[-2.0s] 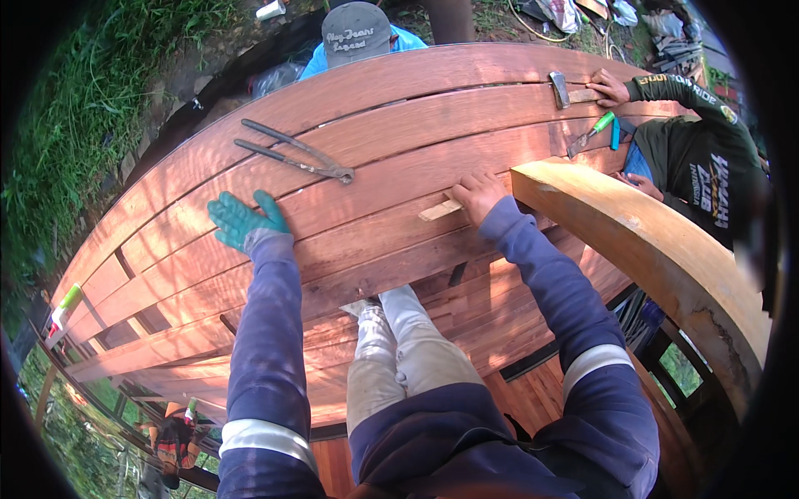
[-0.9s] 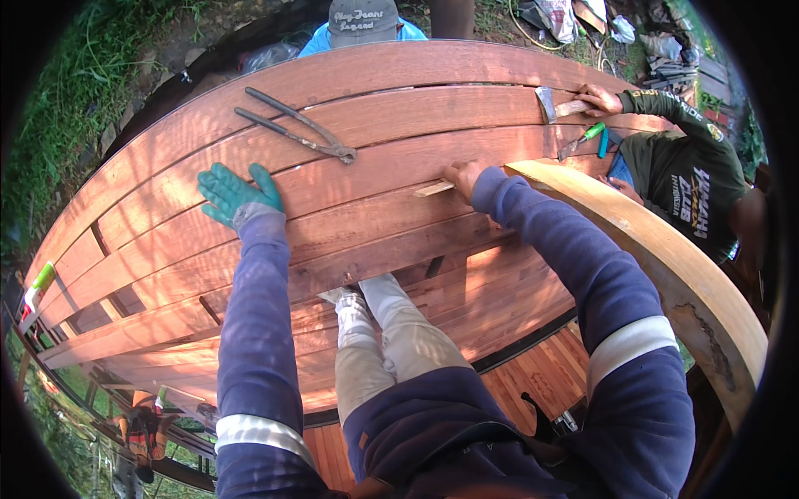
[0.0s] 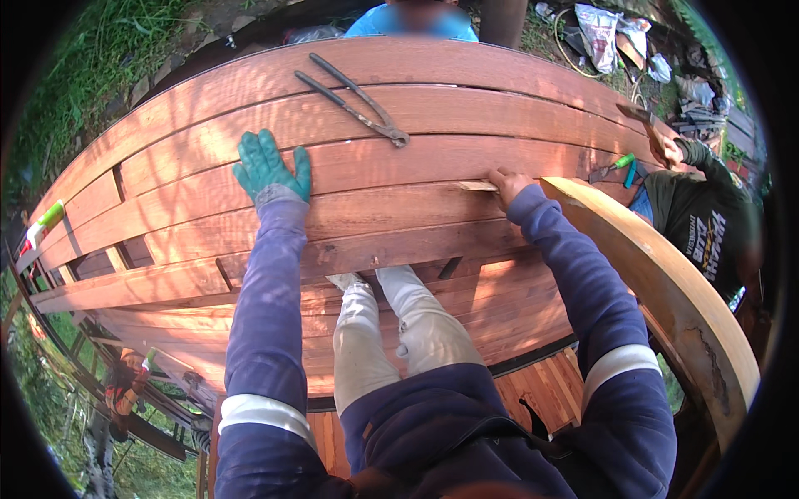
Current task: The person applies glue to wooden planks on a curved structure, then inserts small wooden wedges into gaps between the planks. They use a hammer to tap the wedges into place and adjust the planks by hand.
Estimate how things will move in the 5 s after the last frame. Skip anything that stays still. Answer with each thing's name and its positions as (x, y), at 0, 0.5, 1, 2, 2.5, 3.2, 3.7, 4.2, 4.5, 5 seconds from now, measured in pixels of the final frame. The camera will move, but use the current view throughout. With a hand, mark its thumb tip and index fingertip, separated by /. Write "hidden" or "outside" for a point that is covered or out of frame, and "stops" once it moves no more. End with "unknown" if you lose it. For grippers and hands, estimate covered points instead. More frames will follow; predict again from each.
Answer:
T-shaped wooden wedge spacer: (479, 186) (492, 176) (346, 213) (354, 214) (354, 214) (354, 214) (354, 214) (354, 214) (354, 214) (363, 218)
green-handled chisel: (612, 167) (612, 167) (612, 167) (606, 175) (554, 299) (513, 205) (507, 208) (508, 210) (510, 207) (516, 212)
left hand: (301, 155)/(264, 134) (313, 145)/(271, 125) (295, 147)/(259, 127) (274, 152)/(247, 132) (281, 149)/(243, 136) (297, 148)/(256, 135) (298, 148)/(258, 135) (298, 149)/(257, 134) (299, 148)/(258, 133) (355, 233)/(358, 206)
right hand: (500, 192)/(490, 182) (506, 177)/(510, 177) (366, 229)/(380, 202) (619, 177)/(613, 158) (544, 319)/(542, 304) (537, 223)/(526, 207) (530, 225)/(522, 209) (525, 232)/(517, 211) (531, 225)/(524, 216) (525, 228)/(523, 224)

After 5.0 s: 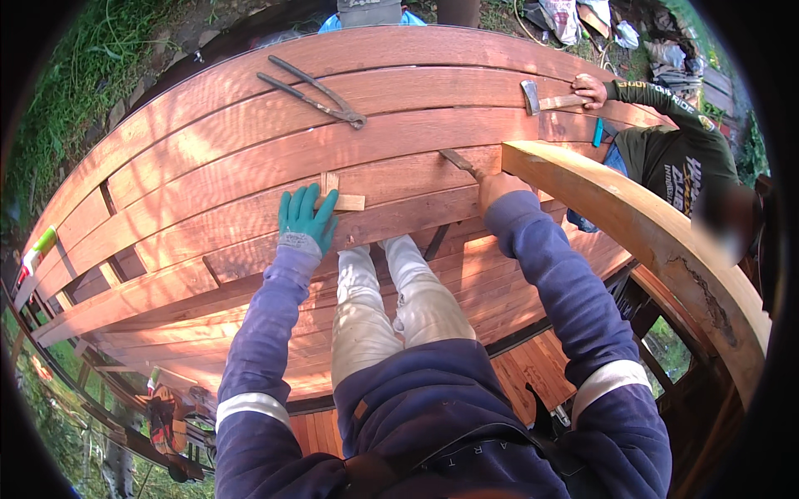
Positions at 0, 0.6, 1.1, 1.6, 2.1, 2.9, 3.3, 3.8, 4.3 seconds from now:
T-shaped wooden wedge spacer: (333, 200) (436, 175) (426, 165) (428, 163) stops
green-handled chisel: (468, 167) (485, 165) (499, 155) (499, 148) (504, 144) (500, 155) (499, 160) (499, 160) (490, 161)
left hand: (329, 217)/(328, 189) (421, 186)/(425, 162) (413, 179)/(413, 161) (414, 177)/(411, 160) (409, 178)/(407, 159) (417, 171)/(407, 159) stops

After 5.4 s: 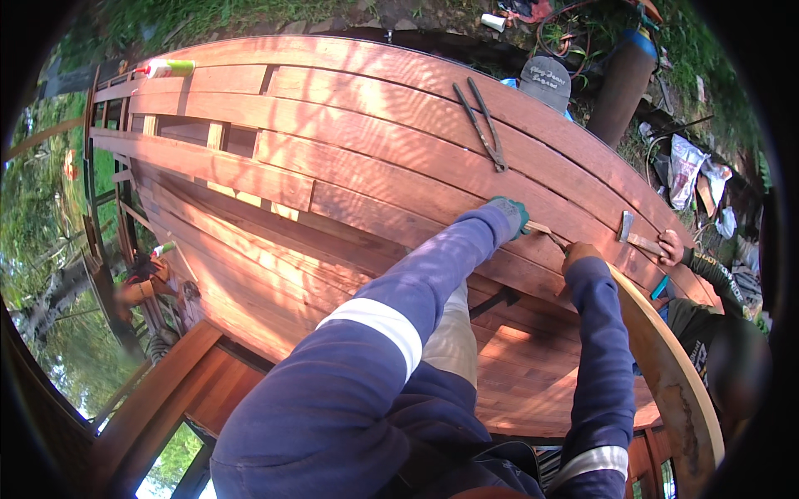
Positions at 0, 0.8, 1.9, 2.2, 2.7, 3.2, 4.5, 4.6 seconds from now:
T-shaped wooden wedge spacer: (534, 227) (483, 269) (386, 281) (378, 245) (357, 135) (379, 141) (509, 210) (535, 217)
green-handled chisel: (559, 245) (556, 238) (559, 249) (485, 234) (393, 184) (372, 177) (451, 268) (485, 280)
left hand: (523, 231)/(518, 224) (480, 275)/(474, 270) (392, 289)/(384, 292) (380, 252)/(376, 246) (351, 143)/(350, 130) (362, 139)/(375, 126) (487, 203)/(501, 194) (518, 208)/(527, 203)
right hand: (570, 259)/(570, 256) (568, 251)/(568, 249) (563, 273)/(570, 251) (500, 264)/(501, 242) (408, 208)/(410, 192) (379, 201)/(383, 195) (444, 297)/(455, 279) (474, 311)/(487, 294)

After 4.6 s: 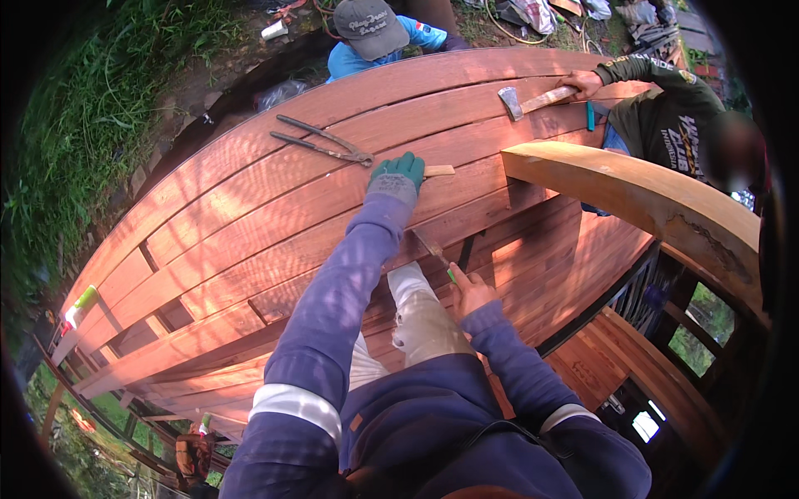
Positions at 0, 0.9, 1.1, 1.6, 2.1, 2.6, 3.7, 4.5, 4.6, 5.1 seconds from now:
T-shaped wooden wedge spacer: (433, 171) (503, 123) (521, 111) (258, 223) (262, 217) (247, 210) (256, 208) (256, 214) (256, 213) (233, 225)
green-handled chisel: (438, 256) (485, 237) (496, 243) (296, 218) (286, 218) (266, 207) (268, 204) (271, 209) (272, 210) (325, 232)
left hand: (412, 178)/(416, 166) (463, 131)/(463, 129) (484, 127)/(482, 117) (249, 238)/(246, 221) (249, 234)/(249, 215) (246, 224)/(247, 213) (252, 219)/(251, 210) (252, 223)/(250, 215) (252, 223)/(250, 215) (219, 253)/(206, 247)
right hand: (452, 287)/(450, 264) (501, 257)/(493, 235) (495, 250)/(486, 229) (327, 235)/(322, 219) (301, 226)/(310, 219) (284, 206)/(290, 199) (284, 204)/(290, 198) (290, 212)/(292, 207) (292, 214)/(293, 209) (352, 255)/(343, 235)

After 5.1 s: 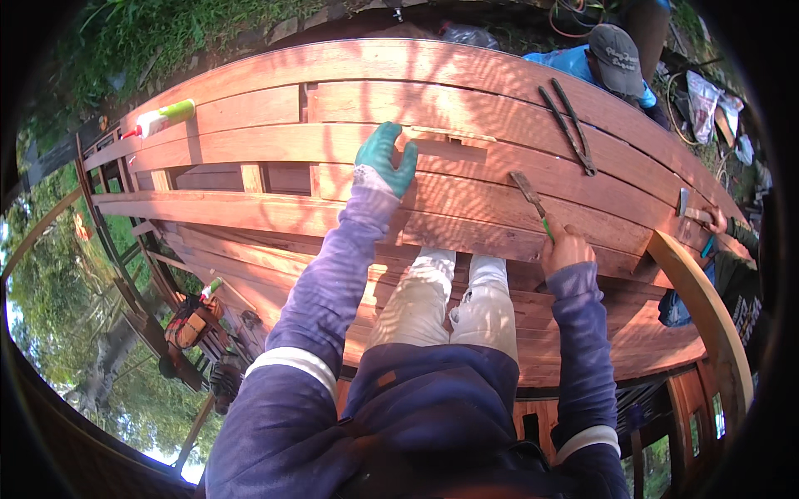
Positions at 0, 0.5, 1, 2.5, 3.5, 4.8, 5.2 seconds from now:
green-handled chisel: (536, 203) (519, 184) (513, 186) (475, 170) (482, 173) (495, 173) (494, 174)
left hand: (412, 149)/(397, 134) (278, 140)/(287, 162) (273, 145)/(289, 164) (290, 185)/(276, 174) (269, 172)/(282, 164) (283, 138)/(296, 155) (284, 140)/(294, 157)
right hand: (549, 238)/(549, 217) (537, 215)/(535, 192) (531, 215)/(528, 200) (488, 191)/(495, 191) (499, 202)/(501, 194) (519, 190)/(519, 182) (516, 192)/(515, 185)

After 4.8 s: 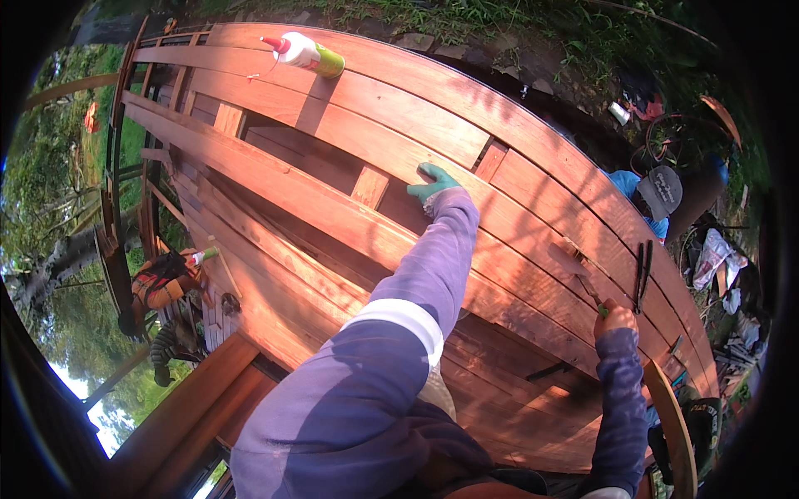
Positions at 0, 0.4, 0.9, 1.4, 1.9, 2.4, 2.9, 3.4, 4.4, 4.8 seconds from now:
left hand: (422, 165)/(419, 187) (424, 169)/(416, 187) (421, 167)/(414, 189) (427, 177)/(407, 183) (424, 159)/(418, 177) (412, 165)/(409, 184) (409, 163)/(405, 182) (445, 188)/(421, 181) (457, 217)/(458, 199) (443, 282)/(437, 239)

